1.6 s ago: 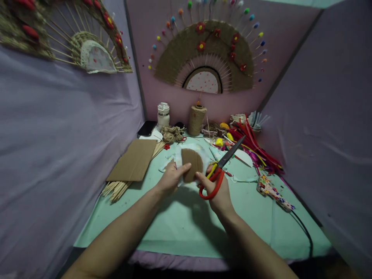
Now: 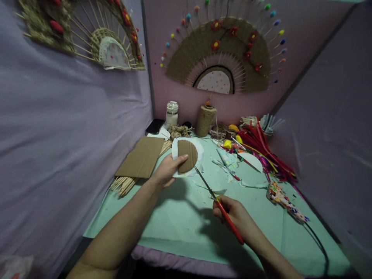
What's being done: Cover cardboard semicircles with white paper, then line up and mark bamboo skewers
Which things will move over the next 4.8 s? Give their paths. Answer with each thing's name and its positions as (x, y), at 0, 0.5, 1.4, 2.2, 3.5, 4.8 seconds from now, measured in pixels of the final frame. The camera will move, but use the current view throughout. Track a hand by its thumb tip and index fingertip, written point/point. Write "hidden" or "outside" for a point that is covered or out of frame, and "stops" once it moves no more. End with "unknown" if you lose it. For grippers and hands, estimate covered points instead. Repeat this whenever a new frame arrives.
cardboard semicircle on white paper: (187, 156) (187, 156) (187, 178) (187, 178) (188, 162) (197, 161)
red and yellow scissors: (216, 200) (217, 201) (235, 211) (234, 210) (215, 155) (215, 155)
left hand: (189, 155)/(190, 150) (189, 155)/(190, 152) (188, 179)/(192, 174) (188, 178)/(193, 173) (190, 161)/(187, 153) (187, 155)/(191, 152)
right hand: (210, 209)/(218, 213) (209, 210)/(222, 215) (237, 228)/(241, 225) (238, 223)/(238, 226) (206, 153)/(194, 158) (206, 166)/(205, 162)

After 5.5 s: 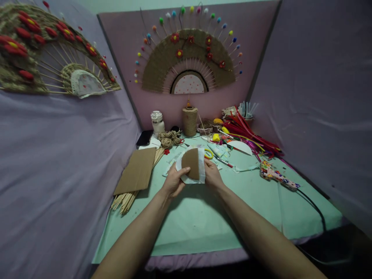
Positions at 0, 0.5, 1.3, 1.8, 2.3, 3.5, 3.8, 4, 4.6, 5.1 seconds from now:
cardboard semicircle on white paper: (191, 164) (192, 166) (194, 170) (195, 173) (198, 172) (195, 178) stops
colorful patterned glue gun: (276, 175) (276, 175) (271, 171) (272, 171) (298, 162) (291, 165) (280, 164) (279, 164) (297, 166) (289, 164)
long translucent glue stick: hidden hidden hidden hidden hidden (253, 190) (241, 143) (250, 146) (250, 148) (331, 222)
left hand: (191, 168)/(187, 155) (198, 171)/(192, 160) (196, 171)/(192, 163) (198, 173)/(194, 163) (200, 174)/(197, 166) (247, 189)/(246, 191) (259, 162)/(252, 165) (258, 163)/(255, 164) (251, 161)/(252, 167) (353, 231)/(349, 248)
right hand: (199, 158)/(192, 161) (199, 160)/(195, 161) (276, 175)/(274, 171) (275, 175)/(270, 169) (295, 162)/(286, 163) (291, 174)/(287, 162) (288, 177)/(282, 165) (287, 180)/(281, 169) (300, 173)/(288, 170) (280, 172)/(278, 172)

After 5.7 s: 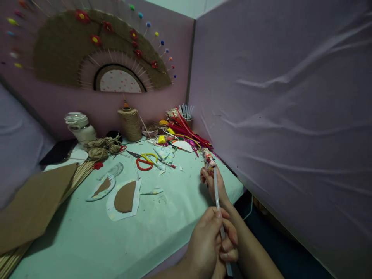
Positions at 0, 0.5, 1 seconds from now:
long translucent glue stick: (220, 217) (218, 212) (219, 209)

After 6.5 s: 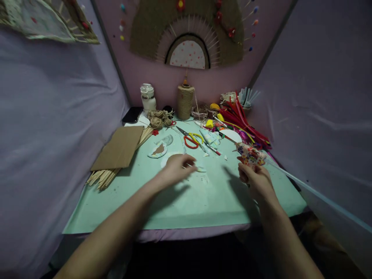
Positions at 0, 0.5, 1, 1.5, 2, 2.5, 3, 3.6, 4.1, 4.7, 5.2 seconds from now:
cardboard semicircle on white paper: (173, 160) (173, 160) (173, 160) (173, 160) (173, 165) (173, 163) (168, 154) (171, 154) (170, 156) stops
colorful patterned glue gun: (251, 157) (224, 160) (215, 162) (215, 162) (212, 164) (212, 165) (202, 162) (201, 159) stops
long translucent glue stick: (317, 194) (287, 154) (280, 139) (273, 142) (273, 151) (284, 165) (275, 191) (270, 197) (269, 197) (266, 194) (268, 194)
left hand: (199, 172)/(200, 168) (222, 146)/(224, 141) (235, 153)/(236, 154) (190, 146)/(192, 141) (176, 164)/(176, 154) (177, 161)/(175, 151) (180, 154)/(176, 150) (177, 154)/(180, 154) stops
right hand: (238, 163)/(237, 161) (220, 170)/(218, 169) (214, 172)/(220, 174) (214, 173)/(218, 176) (211, 175)/(216, 179) (210, 175)/(216, 180) (193, 171)/(199, 176) (193, 166)/(200, 175) (192, 163)/(199, 175) (190, 163)/(199, 176) (192, 164)/(200, 181)

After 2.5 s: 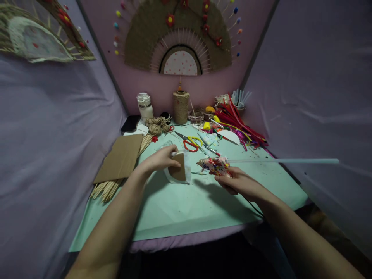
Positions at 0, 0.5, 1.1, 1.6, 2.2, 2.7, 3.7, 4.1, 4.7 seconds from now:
cardboard semicircle on white paper: (177, 167) (172, 159) (175, 159) (174, 162) stops
colorful patterned glue gun: (214, 166) (204, 165) (203, 161) (203, 160) (202, 160) (203, 161) (204, 160) (206, 161) (207, 163)
long translucent glue stick: (282, 160) (277, 185) (273, 191) (273, 191) (270, 189) (271, 189) (273, 188) (275, 189) (276, 189)
left hand: (180, 165)/(177, 155) (183, 158)/(178, 154) (179, 158)/(182, 158) (180, 160)/(183, 159) (180, 161)/(183, 160) (180, 160)/(183, 160) (180, 160)/(183, 160) (179, 160)/(182, 160) (178, 158)/(180, 159)
right hand: (213, 176)/(220, 181) (197, 173)/(203, 178) (196, 169)/(203, 177) (195, 166)/(203, 177) (193, 166)/(202, 178) (195, 167)/(204, 183) (196, 168)/(205, 183) (197, 169)/(206, 184) (199, 171)/(209, 187)

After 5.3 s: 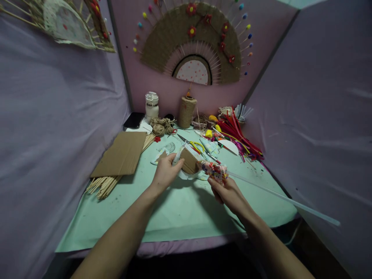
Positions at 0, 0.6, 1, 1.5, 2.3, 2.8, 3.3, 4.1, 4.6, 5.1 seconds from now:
cardboard semicircle on white paper: (189, 161) (189, 161) (189, 161) (189, 160) (187, 156) (186, 156) (195, 160) (201, 171) (199, 169) (197, 165)
colorful patterned glue gun: (214, 170) (214, 170) (215, 171) (216, 171) (219, 171) (244, 164) (246, 166) (254, 172) stops
long translucent glue stick: (281, 197) (281, 197) (281, 198) (284, 198) (282, 194) (227, 183) (231, 175) hidden hidden hidden
left hand: (183, 159)/(183, 162) (183, 159)/(183, 162) (183, 159)/(183, 162) (182, 158)/(182, 161) (180, 154)/(180, 154) (182, 152)/(179, 151) (188, 157)/(185, 151) (197, 168)/(193, 167) (197, 166)/(194, 164) (193, 164)/(192, 161)
right hand: (207, 178)/(214, 189) (208, 178)/(217, 196) (209, 178)/(218, 196) (210, 178)/(219, 196) (213, 178)/(220, 191) (242, 171)/(245, 170) (233, 160)/(230, 155) (198, 158)/(194, 163) (201, 162)/(196, 157) (204, 165)/(202, 163)

